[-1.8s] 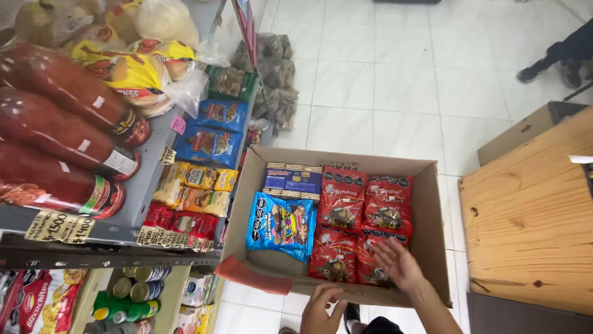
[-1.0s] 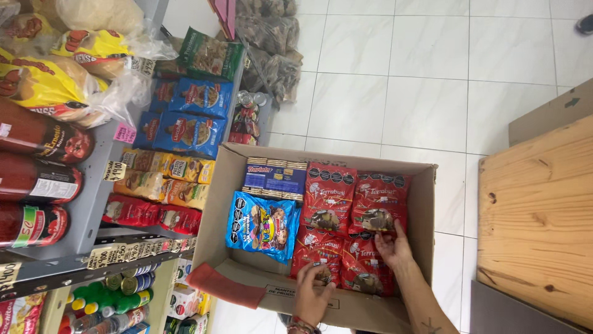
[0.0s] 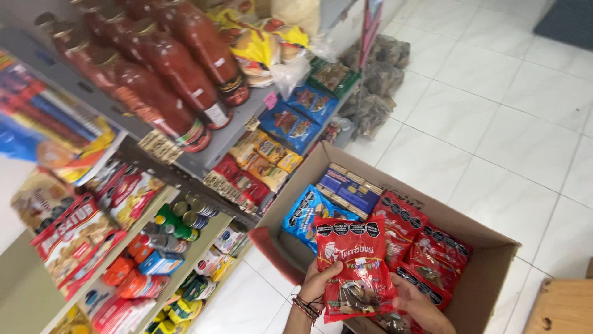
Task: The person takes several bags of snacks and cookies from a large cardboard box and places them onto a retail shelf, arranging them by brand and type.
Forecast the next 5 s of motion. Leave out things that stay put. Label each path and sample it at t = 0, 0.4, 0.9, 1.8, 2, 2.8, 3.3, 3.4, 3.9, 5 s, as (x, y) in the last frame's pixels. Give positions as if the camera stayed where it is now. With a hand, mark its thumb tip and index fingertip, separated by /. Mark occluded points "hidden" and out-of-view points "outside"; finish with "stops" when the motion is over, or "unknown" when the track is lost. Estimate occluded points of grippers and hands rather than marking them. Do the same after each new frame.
red Terrabusi cookie bag: (353, 267) (269, 304) outside outside outside outside stops
red Terrabusi cookie bag: (398, 225) (398, 225) (398, 225) (398, 225) (398, 225) (398, 225) (398, 225) (398, 225) (398, 225) (337, 259)
left hand: (341, 261)/(340, 252) (250, 314)/(250, 294) outside outside outside outside outside outside (351, 332)/(355, 324) (287, 323)/(287, 307)
right hand: (387, 295)/(375, 273) (282, 293)/(282, 282) outside outside outside outside outside outside (384, 260)/(391, 262) (340, 282)/(347, 269)

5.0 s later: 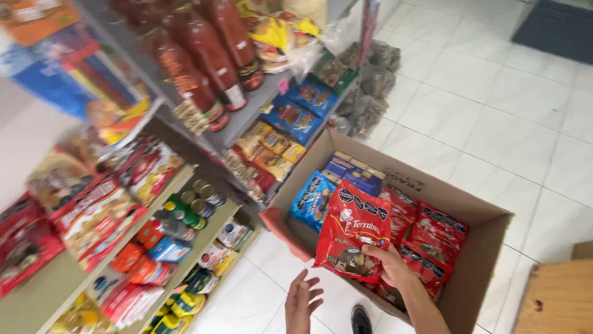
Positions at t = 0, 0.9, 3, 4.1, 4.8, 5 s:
red Terrabusi cookie bag: (354, 232) (79, 324) hidden hidden (8, 229) (8, 229)
red Terrabusi cookie bag: (415, 276) (415, 276) (415, 276) (408, 268) (296, 271) (227, 307)
left hand: (315, 283)/(312, 271) outside unknown
right hand: (362, 245)/(366, 237) (52, 330)/(91, 301) (400, 290)/(397, 286) (402, 271)/(409, 267) (314, 269)/(314, 255) (258, 288)/(257, 276)

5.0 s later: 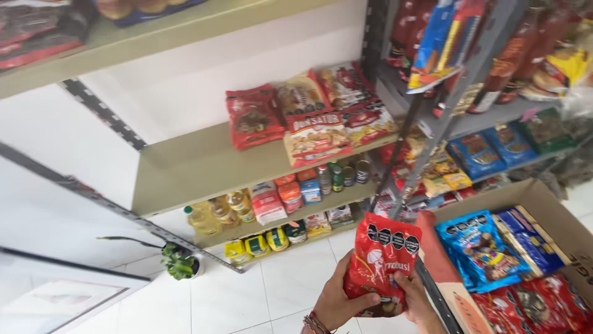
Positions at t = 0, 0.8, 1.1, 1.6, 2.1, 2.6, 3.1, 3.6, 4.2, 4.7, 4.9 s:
red Terrabusi cookie bag: (382, 265) (273, 190) (259, 151) (258, 133) (258, 124) (255, 124) (243, 105) stops
left hand: (380, 295)/(359, 252) (258, 193)/(250, 184) (242, 152)/(243, 152) (232, 116)/(235, 117) (237, 103)/(235, 102) (249, 121)/(237, 107) (254, 155)/(235, 141) (421, 300)/(433, 281) outside outside outside
right hand: (397, 270)/(391, 260) (274, 177)/(288, 162) (260, 139)/(270, 128) (253, 108)/(259, 110) (236, 84)/(248, 94) (232, 90)/(251, 104) (276, 152)/(277, 135) (440, 277)/(402, 252) outside outside outside

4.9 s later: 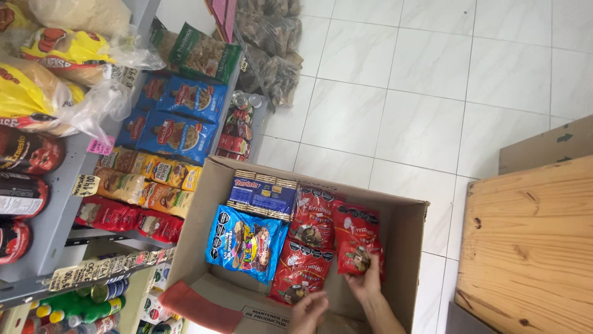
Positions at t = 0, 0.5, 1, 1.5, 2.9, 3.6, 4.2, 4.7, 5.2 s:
red Terrabusi cookie bag: (359, 241) (312, 278) outside outside outside outside outside outside outside
left hand: (330, 298)/(327, 293) (290, 271)/(293, 274) outside outside outside outside outside outside outside
right hand: (367, 251)/(359, 248) (342, 288)/(335, 284) outside/(216, 293) outside outside outside outside outside outside

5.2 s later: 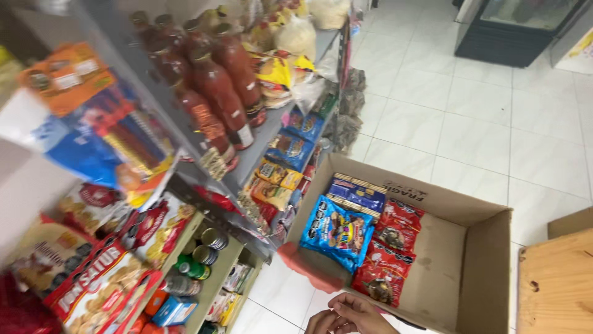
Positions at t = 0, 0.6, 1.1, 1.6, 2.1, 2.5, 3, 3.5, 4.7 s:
red Terrabusi cookie bag: (382, 275) (382, 275) (380, 266) (419, 260) (406, 222) (408, 228) (418, 242) (403, 232) outside
red Terrabusi cookie bag: (398, 227) (398, 227) (398, 227) (398, 227) (384, 219) (384, 226) (392, 248) (405, 272) hidden
left hand: (338, 316)/(343, 314) (382, 267)/(377, 269) (386, 259)/(383, 267) (394, 237)/(389, 240) (402, 223)/(380, 222) (407, 225)/(378, 225) (409, 221)/(401, 233) (408, 229)/(390, 225) outside
right hand: (333, 302)/(329, 304) (390, 266)/(397, 276) (380, 258)/(382, 259) (421, 253)/(421, 257) (407, 213)/(412, 220) (412, 211)/(414, 224) (423, 229)/(416, 242) (407, 224)/(398, 234) outside

